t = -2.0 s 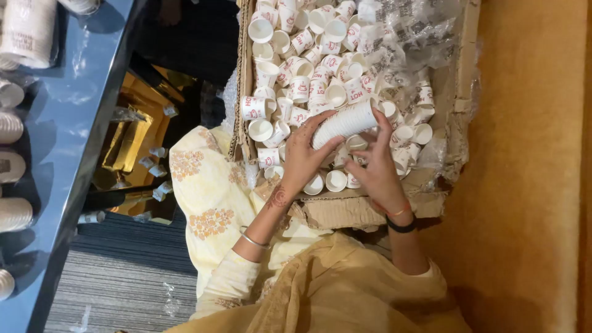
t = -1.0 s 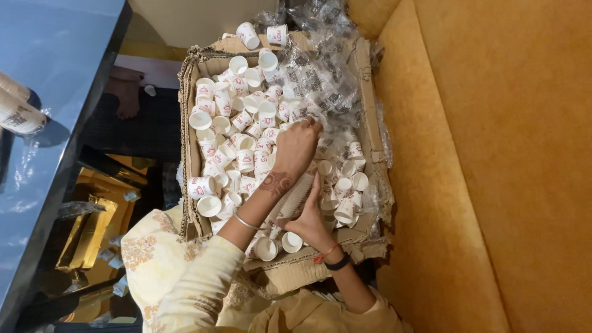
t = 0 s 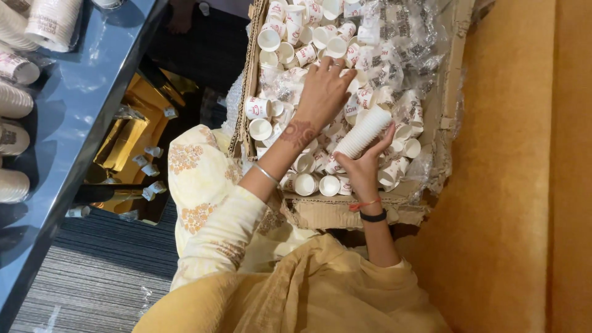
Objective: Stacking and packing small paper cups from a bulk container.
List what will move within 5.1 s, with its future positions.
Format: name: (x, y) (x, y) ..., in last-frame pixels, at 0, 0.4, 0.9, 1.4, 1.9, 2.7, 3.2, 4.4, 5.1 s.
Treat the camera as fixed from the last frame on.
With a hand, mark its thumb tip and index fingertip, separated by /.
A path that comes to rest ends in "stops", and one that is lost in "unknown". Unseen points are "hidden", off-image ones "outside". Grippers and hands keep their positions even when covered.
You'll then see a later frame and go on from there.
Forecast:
stack of white paper cups: (361, 137) (361, 135) (383, 128) (433, 139) (446, 146) (373, 136) (335, 129) (356, 158) (343, 150)
clear printed plastic sleeve: (289, 91) (284, 87) (322, 97) (340, 129) (354, 131) (327, 111) (323, 120) (362, 158) (352, 151)
left hand: (344, 95)/(350, 71) (342, 90)/(343, 76) (314, 89)/(308, 99) (322, 125)/(338, 128) (339, 142)/(364, 117) (336, 150)/(365, 110) (345, 160)/(375, 122) (365, 177)/(361, 135) (354, 167)/(368, 126)
right hand: (338, 153)/(395, 122) (338, 152)/(401, 122) (352, 147)/(437, 117) (392, 156)/(505, 154) (400, 152)/(509, 159) (375, 156)/(406, 149) (353, 158)/(350, 141) (389, 157)/(397, 144) (369, 162)/(384, 146)

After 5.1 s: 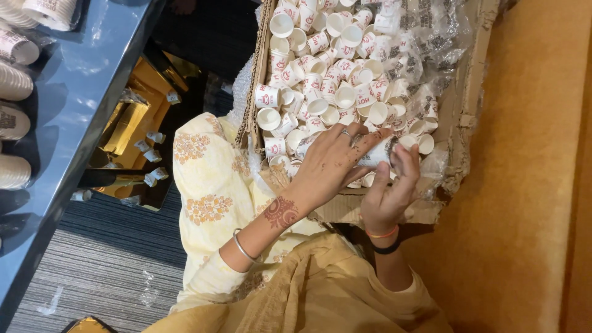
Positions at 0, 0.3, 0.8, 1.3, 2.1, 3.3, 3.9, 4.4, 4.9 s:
stack of white paper cups: (359, 150) (348, 157) (62, 166) (6, 137) (12, 149) stops
clear printed plastic sleeve: (368, 152) (351, 157) (62, 166) (6, 137) (12, 149) stops
stack of white paper cups: hidden hidden hidden hidden hidden hidden (331, 134) (316, 130) (312, 133)
left hand: (368, 168)/(387, 127) (352, 174)/(353, 132) (37, 163)/(74, 135) (40, 158)/(40, 117) (283, 133)/(312, 133) (334, 140)/(315, 113) (342, 146)/(328, 111) (329, 137)/(311, 110) (326, 136)/(310, 113)
right hand: (384, 163)/(402, 148) (378, 175)/(426, 157) (374, 151)/(388, 134) (378, 145)/(377, 140) (361, 150)/(363, 142) (330, 128)/(329, 119) (331, 123)/(331, 121) (340, 99)/(333, 94) (333, 85)/(328, 62)

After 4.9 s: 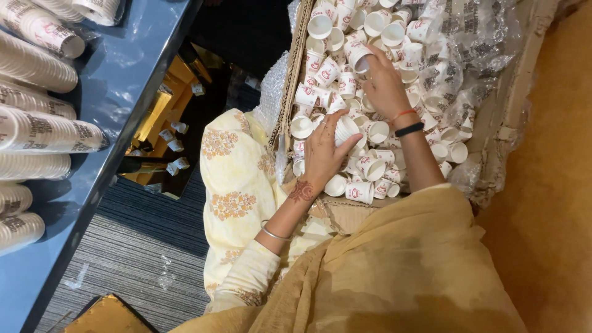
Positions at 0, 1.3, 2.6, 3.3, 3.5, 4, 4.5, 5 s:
few nested paper cups: hidden hidden (336, 97) (367, 106) (367, 105) (365, 127) hidden hidden
white paper cup with red print: hidden hidden hidden hidden (392, 106) (389, 122) (376, 126) (392, 139)
right hand: (368, 80)/(365, 56) (365, 69)/(363, 53) (343, 110)/(350, 99) (363, 122)/(366, 100) (371, 123)/(373, 96) (376, 141)/(363, 120) (367, 143)/(352, 121) (390, 125)/(378, 115)

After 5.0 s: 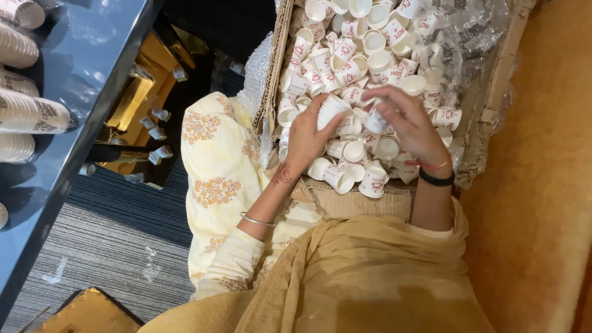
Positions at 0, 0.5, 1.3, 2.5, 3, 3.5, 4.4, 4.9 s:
stack of white paper cups: (331, 113) (324, 109) (333, 111) (334, 105) (342, 110) (357, 135) (333, 108) (353, 113)
few nested paper cups: (339, 179) (339, 179) (339, 179) (345, 175) (389, 139) (384, 131) hidden hidden
few nested paper cups: hidden hidden hidden hidden (324, 168) (324, 168) (322, 167) (414, 100)
left hand: (341, 116)/(327, 97) (331, 108)/(323, 91) (342, 114)/(330, 94) (337, 112)/(326, 81) (346, 121)/(339, 95) (357, 154)/(363, 122) (327, 104)/(334, 92) (350, 128)/(350, 103)
right hand: (375, 105)/(363, 95) (357, 157)/(342, 132) (368, 162)/(355, 136) (350, 176)/(336, 164) (403, 136)/(408, 123) (396, 124)/(400, 119) (331, 174)/(320, 161) (418, 110)/(417, 106)

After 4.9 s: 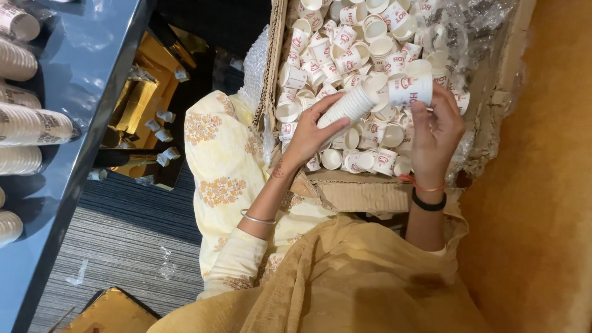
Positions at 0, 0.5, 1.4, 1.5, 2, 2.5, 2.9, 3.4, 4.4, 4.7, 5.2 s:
stack of white paper cups: (350, 106) (360, 112) (441, 126) (445, 123) (450, 126) (445, 129) (447, 131) (430, 126) (415, 121) (387, 120) (375, 122)
clear printed plastic sleeve: hidden hidden hidden (449, 33) (428, 50) (383, 46) (360, 52) (354, 87) (349, 93) (345, 95) (362, 113)
few nested paper cups: (410, 90) (381, 100) hidden hidden hidden hidden hidden hidden hidden hidden hidden
left hand: (347, 122)/(346, 96) (349, 121)/(352, 102) (425, 61)/(417, 21) (431, 37)/outside (404, 16)/(399, 41) (340, 22)/(346, 19) (323, 51)/(343, 35) (358, 118)/(377, 87) (376, 137)/(398, 95) (376, 140)/(400, 96) (390, 149)/(417, 112)
right hand: (415, 100)/(414, 95) (342, 148)/(397, 82) (399, 137)/(494, 122) (404, 134)/(493, 118) (409, 134)/(497, 125) (409, 134)/(498, 129) (411, 133)/(500, 133) (390, 134)/(490, 129) (389, 130)/(444, 130) (389, 144)/(395, 120) (379, 143)/(371, 125)

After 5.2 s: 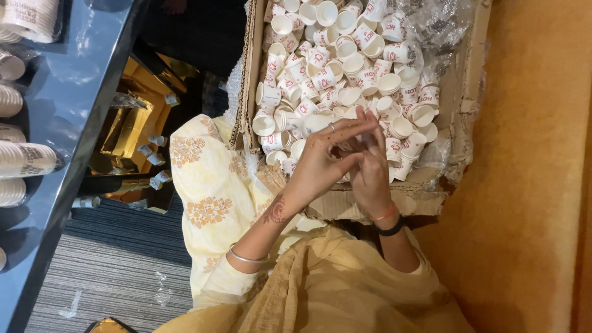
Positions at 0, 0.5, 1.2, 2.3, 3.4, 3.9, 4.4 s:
stack of white paper cups: (338, 134) (352, 151) (335, 151) outside outside hidden hidden
clear printed plastic sleeve: (326, 126) (357, 151) (336, 151) outside outside hidden hidden
left hand: (357, 158)/(376, 122) (354, 173)/(355, 122) (348, 160)/(352, 123) outside (14, 291)/outside (324, 108)/(299, 80) (344, 123)/(336, 105)
right hand: (349, 153)/(340, 137) (375, 147)/(398, 133) (349, 146)/(347, 148) (319, 158)/(315, 150) (310, 176)/(304, 172) (374, 138)/(387, 107) (402, 90)/(404, 91)

